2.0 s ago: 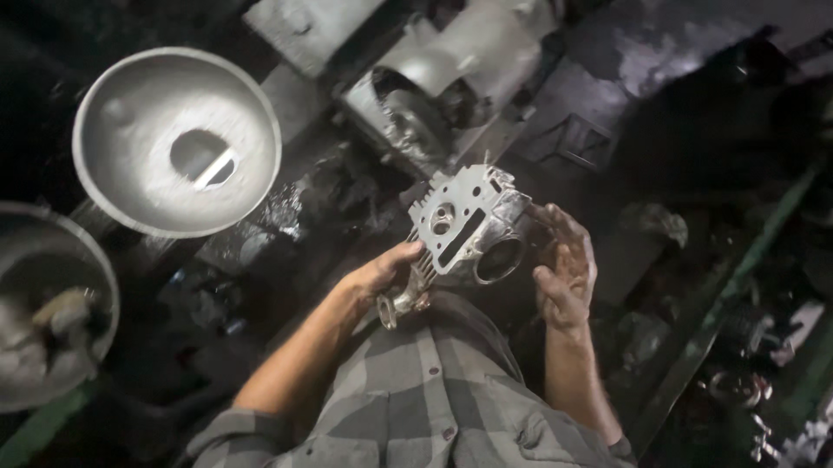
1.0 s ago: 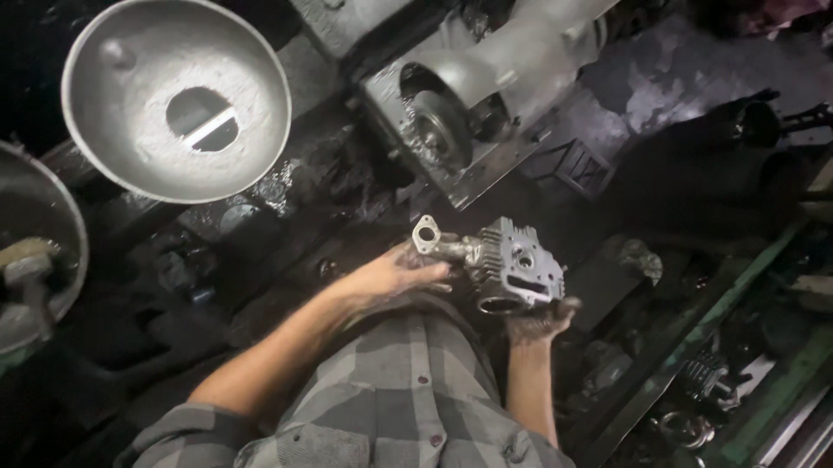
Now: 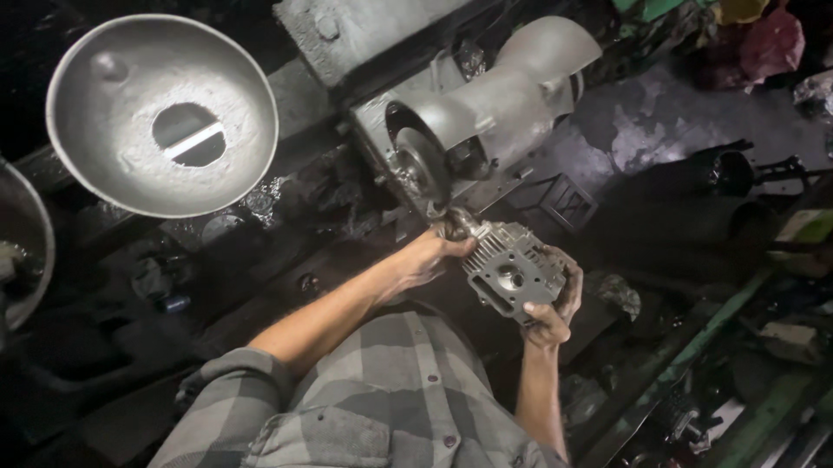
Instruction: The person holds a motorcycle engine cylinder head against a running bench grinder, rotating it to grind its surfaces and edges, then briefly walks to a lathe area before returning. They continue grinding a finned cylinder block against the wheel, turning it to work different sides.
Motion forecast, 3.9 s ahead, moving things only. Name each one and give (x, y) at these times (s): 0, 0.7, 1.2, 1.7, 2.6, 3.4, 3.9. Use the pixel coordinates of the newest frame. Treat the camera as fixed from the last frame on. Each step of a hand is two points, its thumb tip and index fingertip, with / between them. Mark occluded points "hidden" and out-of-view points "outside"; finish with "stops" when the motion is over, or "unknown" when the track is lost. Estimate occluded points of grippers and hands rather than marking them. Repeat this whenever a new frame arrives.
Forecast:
silver cylinder head with intake pipe: (513, 273) (476, 266) (514, 288) (448, 322) (264, 363) hidden hidden
left hand: (479, 245)/(490, 232) (438, 238)/(432, 208) (475, 272)/(475, 246) (312, 265)/(395, 281) (235, 342)/(279, 335) (211, 233)/(188, 221) (222, 225)/(205, 219)
right hand: (536, 309)/(555, 255) (510, 278)/(496, 255) (547, 298)/(529, 271) (490, 359)/(483, 292) (277, 393)/(218, 343) (414, 335)/(429, 327) unknown

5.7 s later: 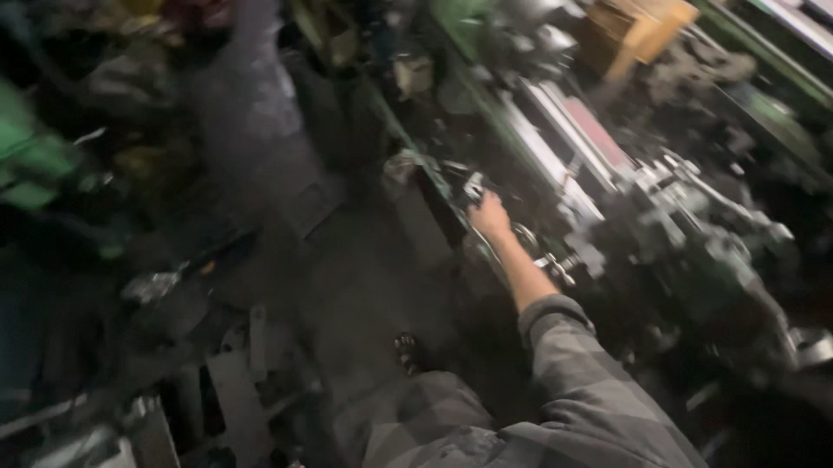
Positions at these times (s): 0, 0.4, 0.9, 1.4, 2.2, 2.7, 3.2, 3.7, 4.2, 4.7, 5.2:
black finned cylinder block: (463, 190) (460, 178) (375, 320) outside outside outside outside outside outside outside outside
right hand: (458, 193)/(479, 172) (445, 197)/(467, 189) (376, 318)/(383, 308) outside outside outside outside outside outside outside outside

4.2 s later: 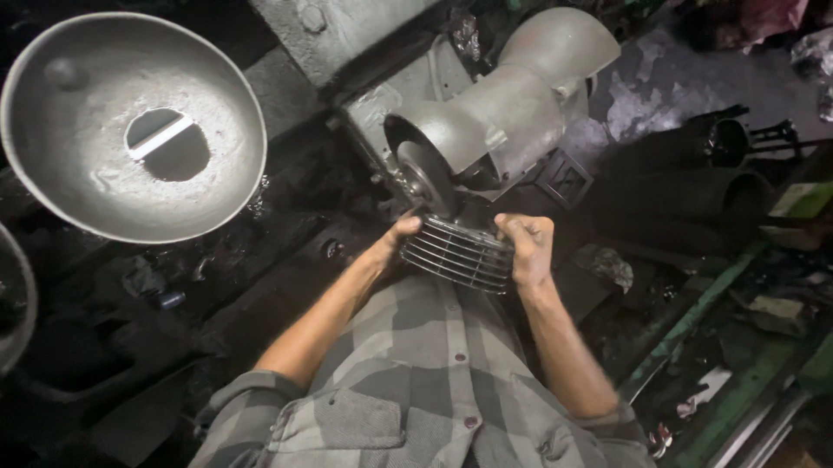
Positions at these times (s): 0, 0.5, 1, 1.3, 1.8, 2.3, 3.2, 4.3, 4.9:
black finned cylinder block: (458, 250) (449, 255) (437, 249) (450, 253) (439, 250) (446, 237) (459, 298) (458, 256) (453, 276)
left hand: (422, 215)/(447, 206) (417, 214)/(446, 218) (407, 206)/(444, 214) (422, 203)/(461, 211) (405, 206)/(448, 213) (410, 188)/(457, 191) (409, 260)/(444, 266) (413, 220)/(434, 223) (418, 246)/(423, 240)
right hand: (504, 219)/(504, 245) (494, 225)/(494, 250) (486, 221)/(476, 235) (500, 229)/(489, 244) (482, 218)/(477, 237) (491, 201)/(486, 223) (491, 253)/(459, 252) (493, 224)/(467, 216) (486, 247)/(453, 240)

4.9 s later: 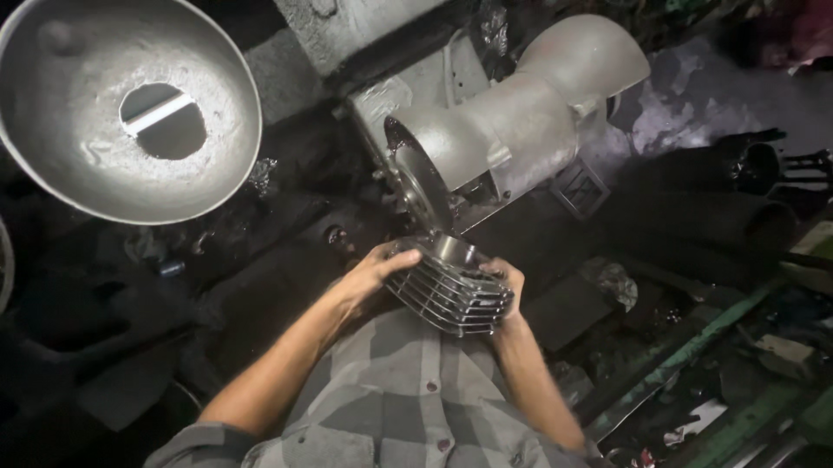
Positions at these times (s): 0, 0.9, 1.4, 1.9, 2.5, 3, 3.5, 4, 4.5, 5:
black finned cylinder block: (449, 287) (453, 268) (430, 267) (442, 291) (444, 265) (428, 260) (402, 320) (432, 294) (439, 271) (439, 265)
left hand: (415, 254)/(423, 245) (419, 209)/(445, 218) (389, 221)/(423, 229) (409, 261)/(407, 245) (410, 210)/(444, 211) (392, 208)/(425, 218) (370, 280)/(400, 249) (399, 249)/(416, 252) (400, 238)/(428, 229) (395, 212)/(429, 222)
right hand: (486, 261)/(453, 250) (496, 244)/(477, 232) (469, 239)/(451, 243) (480, 266)/(448, 253) (486, 244)/(473, 226) (460, 236)/(443, 237) (446, 244)/(413, 241) (473, 262)/(443, 264) (485, 235)/(455, 236) (490, 238)/(463, 237)

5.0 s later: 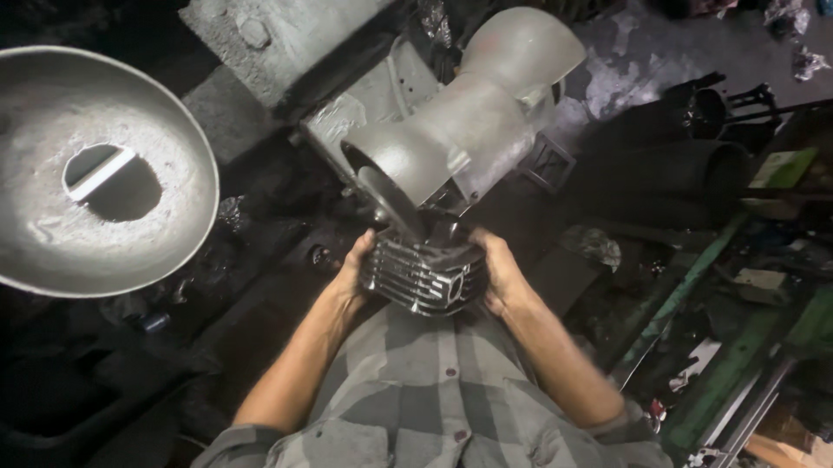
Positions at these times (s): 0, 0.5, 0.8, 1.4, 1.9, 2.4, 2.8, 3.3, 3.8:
black finned cylinder block: (426, 269) (413, 270) (415, 302) (434, 283) (430, 268) (408, 269) (425, 334) (437, 276) (448, 282)
left hand: (371, 226)/(408, 228) (358, 243)/(399, 237) (380, 287)/(387, 249) (382, 246)/(418, 234) (378, 226)/(423, 222) (352, 247)/(399, 231) (363, 340)/(398, 284) (386, 252)/(401, 249) (381, 255)/(419, 241)
right hand: (470, 233)/(443, 237) (449, 236)/(429, 248) (448, 256)/(427, 260) (478, 249)/(459, 235) (466, 241)/(459, 232) (447, 237)/(432, 244) (454, 260)/(414, 270) (475, 245)/(448, 244) (490, 239)/(471, 233)

